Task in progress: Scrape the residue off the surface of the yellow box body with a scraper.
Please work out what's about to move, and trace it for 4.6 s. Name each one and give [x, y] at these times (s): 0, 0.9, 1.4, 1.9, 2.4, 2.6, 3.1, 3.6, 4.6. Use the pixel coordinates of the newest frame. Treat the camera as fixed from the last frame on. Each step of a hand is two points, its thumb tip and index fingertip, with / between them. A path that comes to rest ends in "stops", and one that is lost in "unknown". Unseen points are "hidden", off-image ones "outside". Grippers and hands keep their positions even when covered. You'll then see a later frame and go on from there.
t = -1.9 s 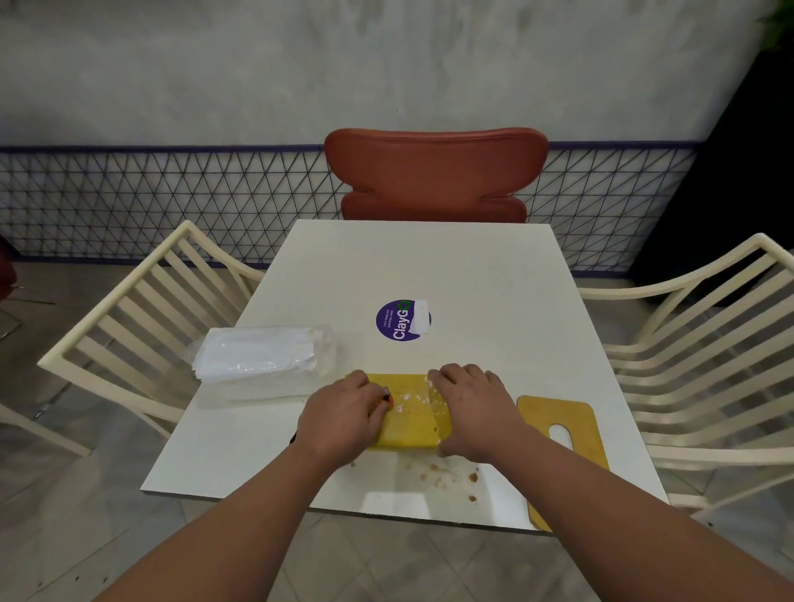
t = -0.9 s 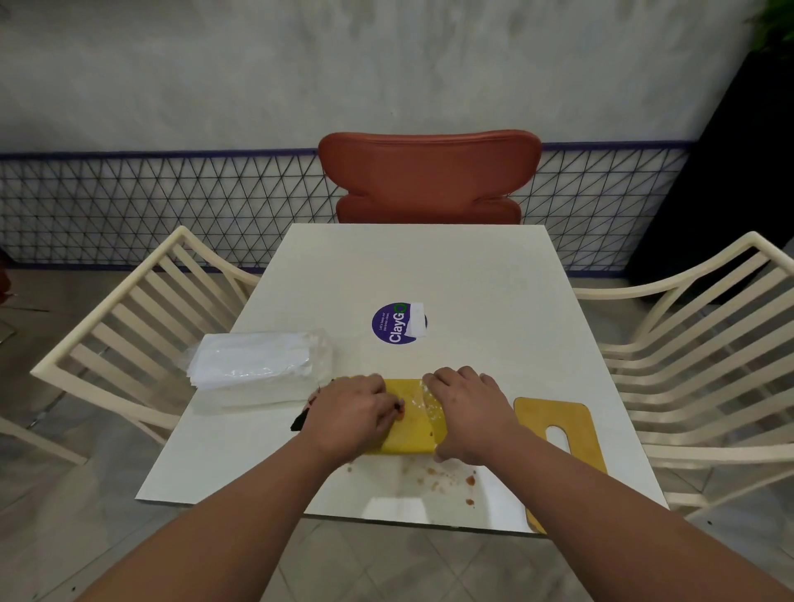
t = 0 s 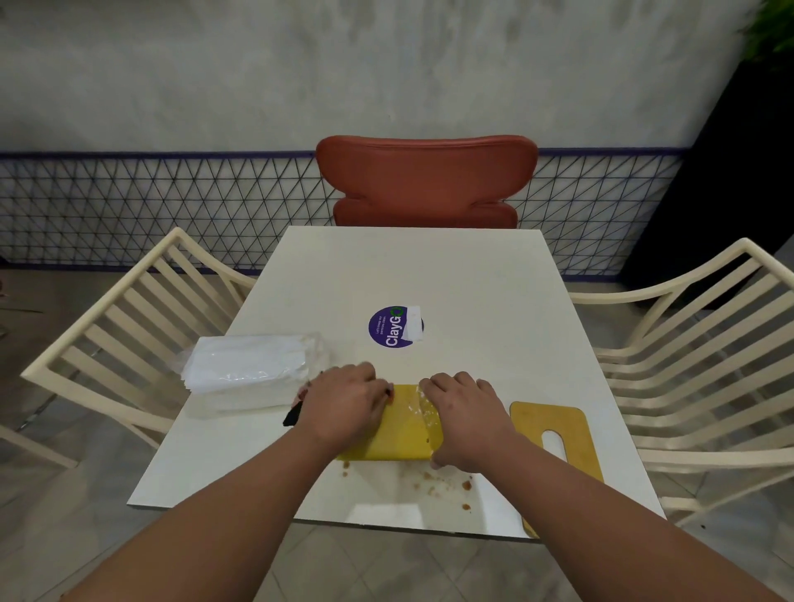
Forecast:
yellow plastic box body: [399, 425] [393, 420] [405, 419] [419, 428] [419, 429] [413, 423] [421, 426] stops
small orange scraper with dark rag: [387, 392] [359, 389] [369, 386] [431, 386] [429, 390] [407, 388] [415, 405] [415, 402] [419, 398]
left hand: [387, 396]/[384, 401] [354, 389]/[354, 387] [369, 389]/[367, 386] [435, 377]/[430, 376] [432, 380]/[434, 378] [410, 380]/[413, 377] [420, 400]/[424, 393] [418, 395]/[422, 391] [427, 391]/[430, 387]
right hand: [428, 455]/[419, 376] [425, 455]/[417, 373] [449, 457]/[447, 370] stops

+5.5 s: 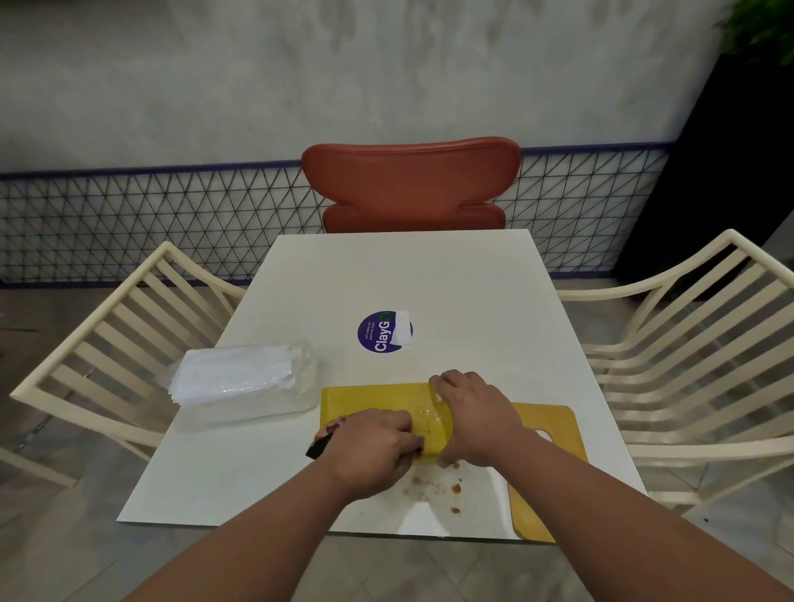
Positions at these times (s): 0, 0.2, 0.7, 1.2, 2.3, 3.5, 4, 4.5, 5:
yellow plastic box body: [388, 402] [406, 425] [420, 432] [415, 425] [434, 431] [436, 434] [431, 429] [442, 434] [438, 429]
small orange scraper with dark rag: [416, 449] [393, 420] [415, 415] [403, 407] [430, 408] [440, 400] [431, 390] [440, 418] [430, 421]
left hand: [418, 454]/[418, 459] [395, 420]/[396, 421] [420, 408]/[422, 403] [407, 402]/[407, 401] [436, 403]/[437, 398] [443, 393]/[445, 386] [436, 382]/[437, 377] [441, 411]/[445, 407] [432, 413]/[437, 406]
right hand: [435, 459]/[428, 374] [435, 459]/[429, 373] [435, 457]/[429, 373] [446, 462]/[447, 366] stops

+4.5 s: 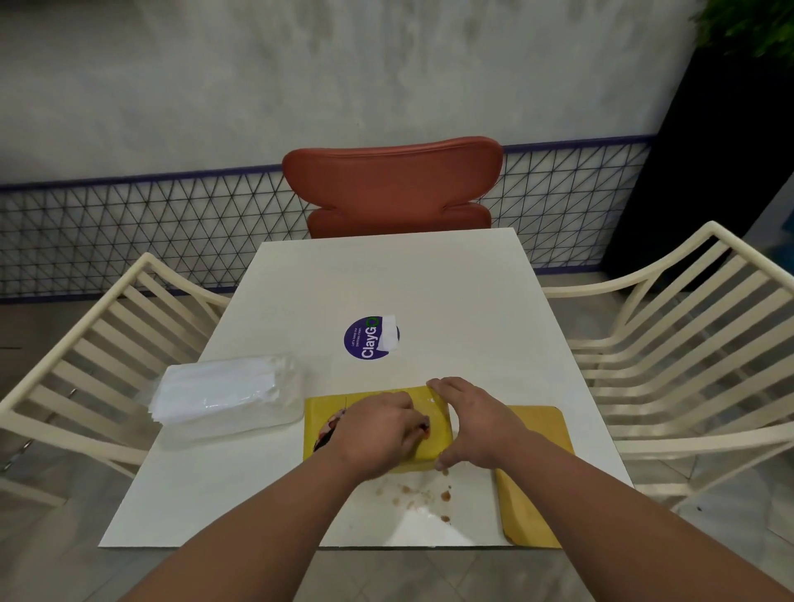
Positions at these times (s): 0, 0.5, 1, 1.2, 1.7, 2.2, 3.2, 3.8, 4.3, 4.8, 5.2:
yellow plastic box body: [428, 443] [424, 438] [417, 436] [418, 436] [406, 446] [408, 448] [357, 426] [399, 425] [378, 427] [344, 429] [336, 415]
small orange scraper with dark rag: [424, 427] [415, 431] [407, 414] [416, 399] [436, 401] [444, 403] [377, 445] [382, 391] [306, 397] [300, 413] [268, 414]
left hand: [425, 421]/[430, 416] [416, 423]/[422, 415] [411, 406]/[415, 399] [419, 389]/[419, 382] [441, 390]/[444, 390] [447, 394]/[449, 394] [443, 408]/[447, 392] [372, 392]/[374, 386] [296, 393]/[297, 396] [294, 407]/[299, 409] [268, 407]/[271, 415]
right hand: [434, 465]/[430, 374] [435, 464]/[428, 373] [435, 465]/[428, 373] [434, 467]/[429, 373] [432, 465]/[439, 375] [432, 463]/[439, 375] [436, 461]/[438, 380] [434, 461]/[438, 369] [434, 463]/[432, 370] [341, 468]/[331, 374] [340, 445]/[334, 357]

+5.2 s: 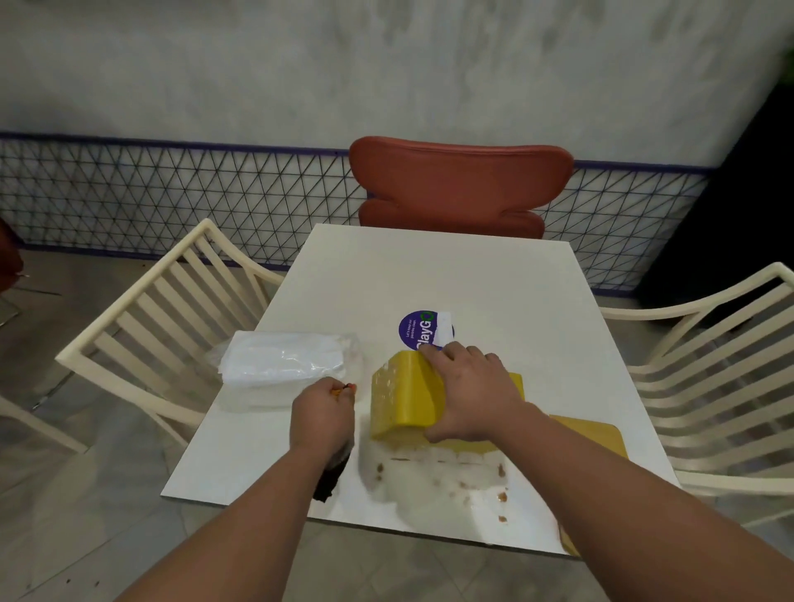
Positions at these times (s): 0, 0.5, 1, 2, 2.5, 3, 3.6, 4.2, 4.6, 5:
yellow plastic box body: [419, 401] [462, 413] [461, 409] stops
small orange scraper with dark rag: [345, 391] [384, 382] [393, 382] [460, 361] [449, 357] [432, 352] [430, 359] [437, 365] [417, 364] [423, 385]
left hand: [346, 383]/[346, 392] [392, 369]/[392, 378] [404, 368]/[406, 374] [467, 356]/[463, 349] [452, 352]/[447, 348] [440, 353]/[436, 346] [436, 351]/[430, 347] [445, 358]/[442, 355] [424, 357]/[422, 353] [423, 387]/[423, 378]
right hand: [423, 430]/[420, 344] [494, 457]/[496, 356] [486, 450]/[493, 349] [490, 450]/[490, 356] [492, 453]/[491, 354] [492, 450]/[491, 353] [479, 442]/[466, 347] [478, 447]/[464, 348] [476, 446]/[464, 346] [475, 441]/[463, 344]

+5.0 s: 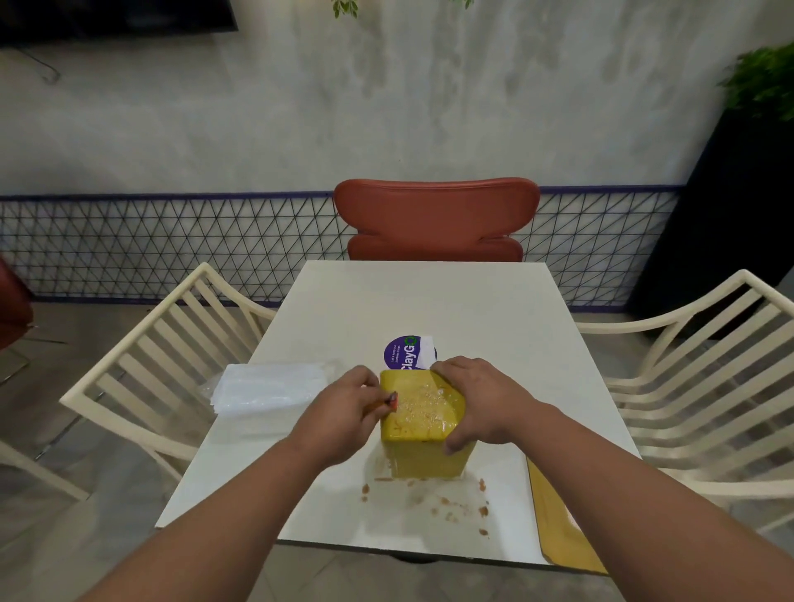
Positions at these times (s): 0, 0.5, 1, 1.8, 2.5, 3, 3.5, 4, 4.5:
yellow plastic box body: [423, 422] [422, 425] [421, 423] [422, 425] [423, 424] [423, 423] [425, 423] [427, 425] [438, 440]
small orange scraper with dark rag: [391, 401] [396, 415] [392, 431] [391, 372] [395, 372] [397, 367] [406, 386] [409, 412] [440, 421]
left hand: [390, 403]/[392, 395] [391, 414]/[398, 407] [390, 434]/[398, 425] [391, 366]/[392, 361] [395, 376]/[395, 365] [399, 381]/[401, 364] [401, 395]/[412, 392] [400, 417]/[413, 417] [428, 438]/[444, 432]

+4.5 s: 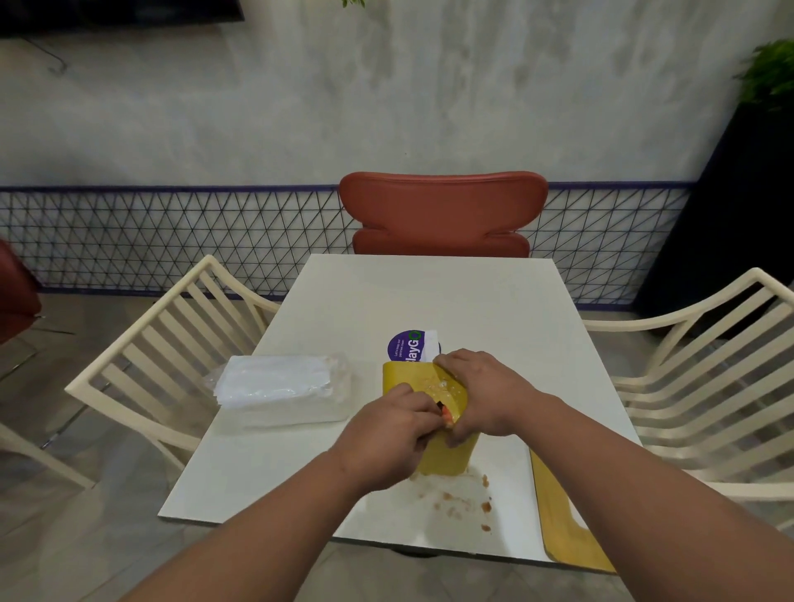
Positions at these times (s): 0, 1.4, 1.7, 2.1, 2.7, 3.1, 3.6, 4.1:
yellow plastic box body: [442, 434] [430, 420] [432, 421] [430, 419] [431, 419] [437, 437] [436, 427] [428, 421]
small orange scraper with dark rag: [444, 416] [402, 372] [405, 378] [402, 362] [413, 402] [446, 417] [428, 421] [410, 384]
left hand: [433, 432]/[449, 427] [400, 372]/[391, 374] [409, 393]/[402, 371] [406, 372]/[403, 353] [398, 419]/[413, 399] [425, 431]/[444, 419] [411, 432]/[428, 425] [402, 393]/[418, 379]

